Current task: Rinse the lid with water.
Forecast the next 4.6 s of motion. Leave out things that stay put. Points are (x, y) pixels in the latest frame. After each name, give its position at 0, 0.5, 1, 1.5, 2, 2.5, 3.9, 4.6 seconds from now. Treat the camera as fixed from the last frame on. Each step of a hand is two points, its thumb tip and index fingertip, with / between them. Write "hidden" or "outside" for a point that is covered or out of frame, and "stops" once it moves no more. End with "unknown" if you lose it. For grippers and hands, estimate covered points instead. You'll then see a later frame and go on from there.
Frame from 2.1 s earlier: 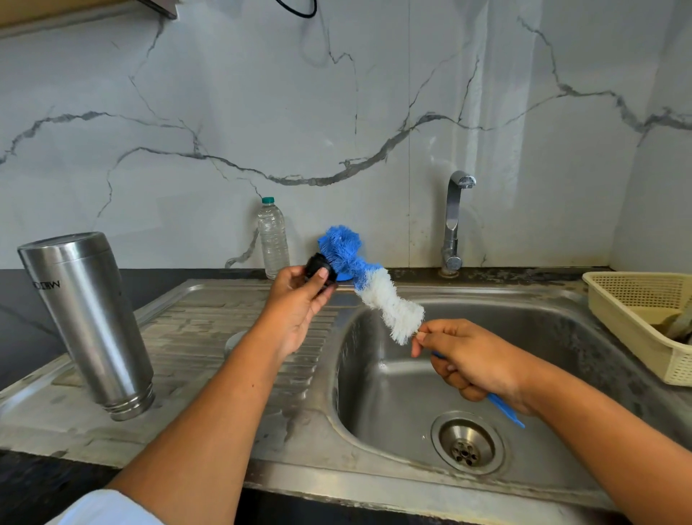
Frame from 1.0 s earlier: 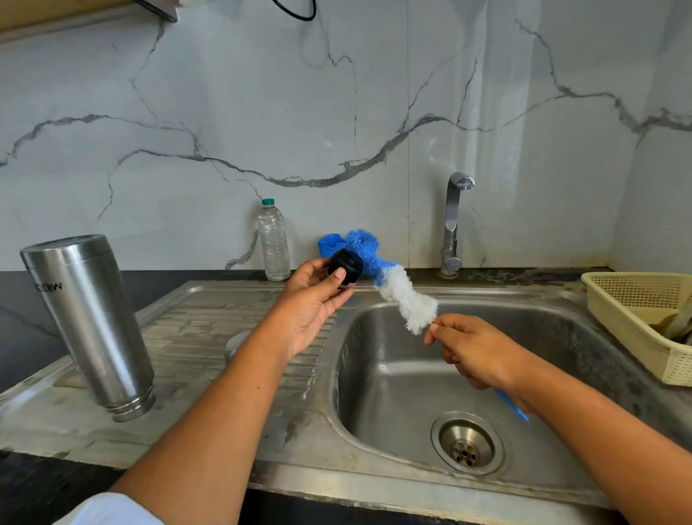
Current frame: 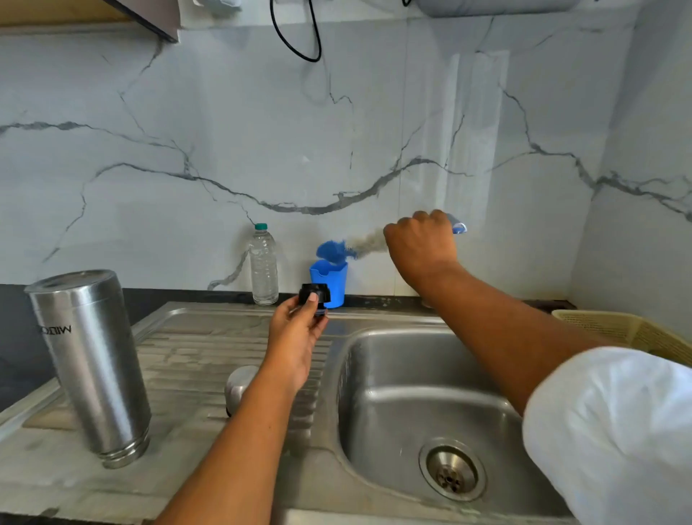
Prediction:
blue and white bottle brush: (375, 241) (339, 231) (331, 241) stops
black thermos stopper: (315, 296) (318, 298) (321, 300) (335, 306) (417, 317) (429, 313) (454, 331) (444, 333)
left hand: (315, 299)/(311, 296) (318, 300)/(313, 296) (321, 299)/(317, 297) (339, 305)/(332, 303) (433, 324)/(419, 312) (443, 323)/(422, 307) (443, 328)/(444, 317) (428, 337)/(433, 330)
right hand: (408, 243)/(402, 242) (352, 213)/(354, 218) (349, 226)/(342, 222) (371, 261)/(365, 249) (446, 298)/(449, 277) (452, 308)/(438, 276) (454, 317)/(440, 327) (440, 325)/(438, 328)

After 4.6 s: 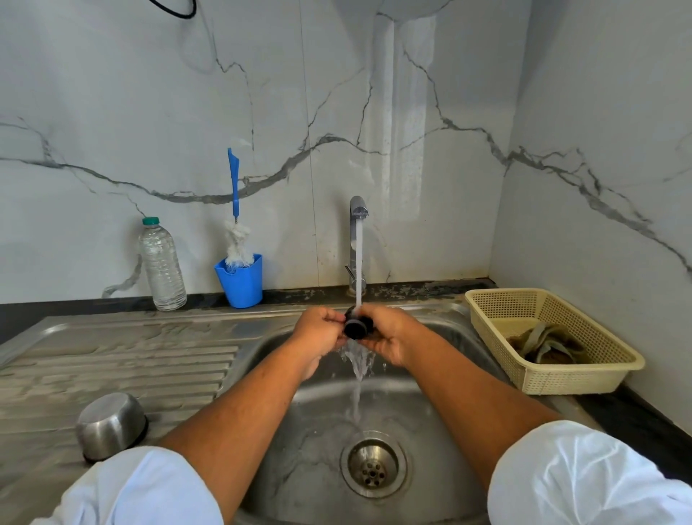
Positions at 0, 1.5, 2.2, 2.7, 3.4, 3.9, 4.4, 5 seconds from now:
black thermos stopper: (358, 325) (355, 333) (365, 335) (366, 338) (364, 334) (351, 364) (299, 374) (37, 486)
left hand: (341, 331)/(346, 323) (349, 351)/(354, 342) (331, 341)/(347, 318) (332, 304)/(336, 275) (340, 304)/(351, 274) (308, 365)/(311, 338) (222, 385)/(230, 343) (35, 385)/(80, 359)
right hand: (353, 317)/(352, 320) (343, 329)/(358, 320) (353, 339)/(368, 332) (361, 327)/(365, 330) (355, 340)/(364, 321) (341, 367)/(353, 349) (289, 381)/(303, 356) (5, 518)/(50, 453)

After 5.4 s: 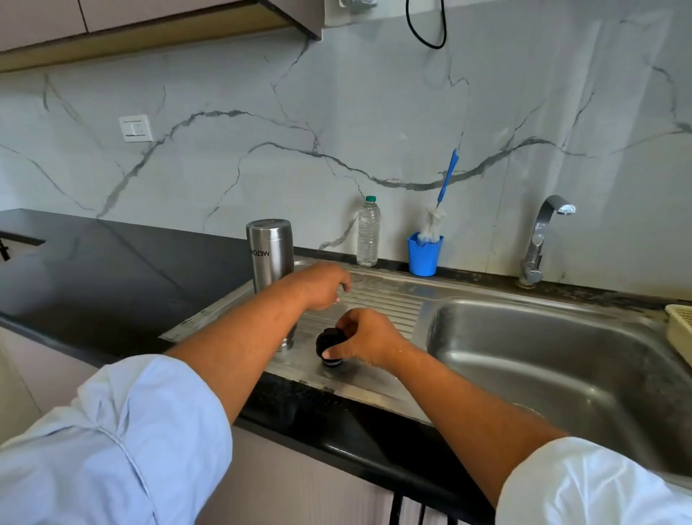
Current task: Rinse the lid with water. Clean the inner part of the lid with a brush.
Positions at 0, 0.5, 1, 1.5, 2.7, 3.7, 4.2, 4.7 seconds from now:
blue and white bottle brush: (436, 214) (436, 214) (436, 214) (436, 214) (455, 170) (504, 259) (494, 295) (499, 305)
steel thermos cup lid: (339, 290) (359, 324) (381, 308) (426, 275) (427, 274) (426, 280) (421, 278) (431, 271)
left hand: (337, 297)/(349, 286) (366, 322)/(363, 291) (397, 312)/(387, 290) (417, 260)/(425, 273) (418, 263)/(425, 271) (420, 269)/(426, 274) (422, 267)/(421, 272) (433, 267)/(431, 268)
right hand: (324, 356)/(337, 328) (391, 326)/(401, 312) (420, 315)/(428, 306) (465, 199)/(475, 210) (480, 107)/(488, 112) (593, 230)/(591, 233) (563, 309)/(560, 303) (552, 324)/(559, 339)

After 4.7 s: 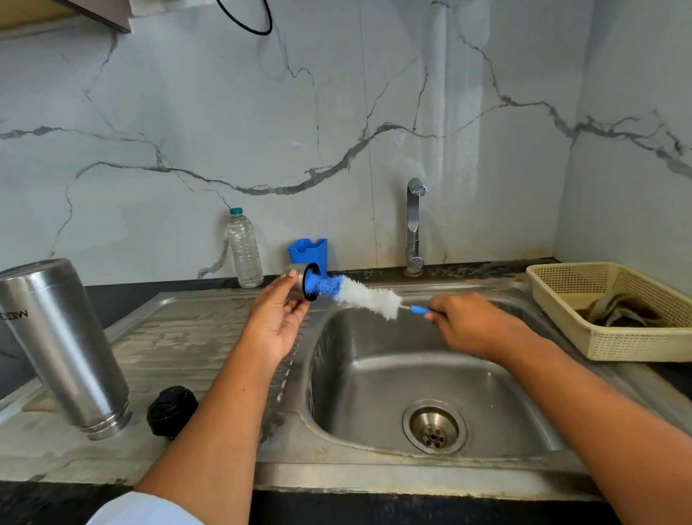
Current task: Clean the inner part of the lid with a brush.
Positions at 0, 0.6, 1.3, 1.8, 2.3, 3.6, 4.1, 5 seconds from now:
blue and white bottle brush: (382, 302) (380, 309) (380, 314) (383, 308) (388, 295) (388, 313) (399, 312) (406, 291)
steel thermos cup lid: (304, 281) (302, 283) (298, 273) (302, 293) (309, 296) (311, 286) (300, 282) (319, 287)
left hand: (299, 277)/(299, 278) (289, 266)/(301, 272) (293, 281)/(299, 276) (300, 268)/(306, 280) (307, 271)/(316, 288) (305, 271)/(316, 277) (304, 270)/(309, 270) (313, 273)/(317, 282)
right hand: (428, 312)/(436, 327) (413, 333)/(423, 327) (414, 318)/(418, 347) (416, 322)/(410, 313) (430, 303)/(429, 296) (409, 315)/(419, 344) (420, 311)/(430, 343) (445, 297)/(443, 286)

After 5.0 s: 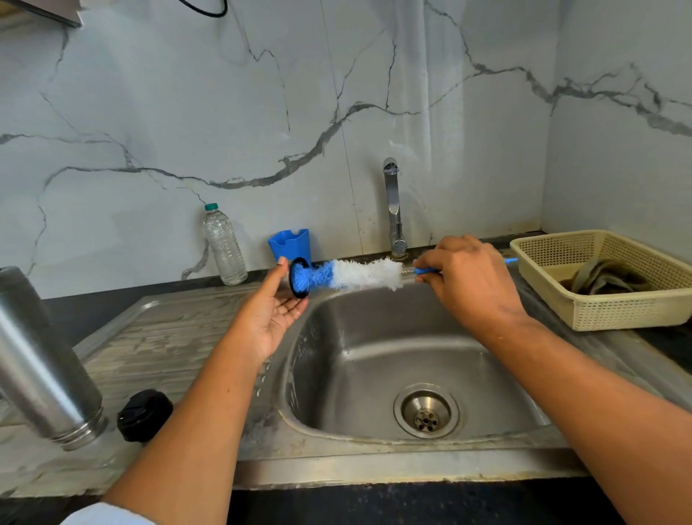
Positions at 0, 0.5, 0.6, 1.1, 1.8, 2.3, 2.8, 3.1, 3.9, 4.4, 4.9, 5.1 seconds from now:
blue and white bottle brush: (382, 274) (376, 273) (379, 271) (389, 280) (382, 278) (375, 282) (383, 290) (381, 279) (380, 294) (375, 284) (381, 288) (381, 288)
steel thermos cup lid: (295, 277) (286, 273) (283, 271) (284, 268) (300, 271) (294, 271) (296, 265) (299, 271) (295, 266) (293, 277) (277, 260) (280, 258)
left hand: (287, 263)/(294, 273) (281, 261)/(289, 265) (281, 262)/(288, 264) (290, 267)/(290, 262) (277, 257)/(294, 270) (283, 263)/(291, 266) (295, 268)/(298, 260) (277, 256)/(288, 267) (289, 265)/(292, 260) (279, 257)/(288, 270) (282, 262)/(285, 252) (285, 262)/(290, 252)
right hand: (423, 278)/(420, 266) (405, 270)/(410, 271) (410, 268)/(415, 276) (415, 273)/(429, 304) (405, 280)/(415, 289) (399, 281)/(414, 305) (406, 286)/(416, 317) (404, 282)/(412, 286) (401, 290)/(413, 324) (396, 286)/(406, 291) (406, 284)/(413, 320) (406, 287)/(412, 321)

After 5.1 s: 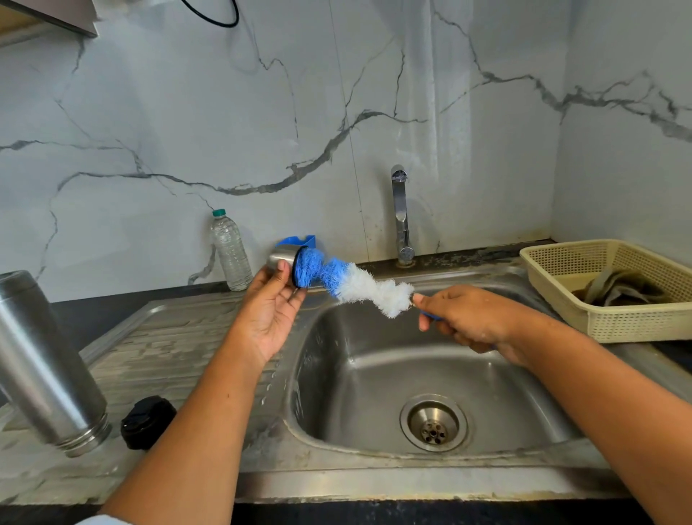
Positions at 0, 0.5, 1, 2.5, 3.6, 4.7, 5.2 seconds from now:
blue and white bottle brush: (389, 296) (386, 288) (400, 278) (396, 288) (387, 293) stops
steel thermos cup lid: (288, 264) (287, 275) (305, 283) (274, 279) (285, 282) (292, 290) (309, 294)
left hand: (292, 268)/(297, 258) (283, 265)/(293, 268) (299, 268)/(309, 277) (279, 272)/(278, 273) (266, 269)/(282, 268) (279, 284)/(289, 281) (302, 282)/(308, 280)
right hand: (415, 295)/(420, 330) (421, 293)/(414, 287) (445, 283)/(441, 273) (427, 290)/(428, 315) (416, 308)/(400, 311) stops

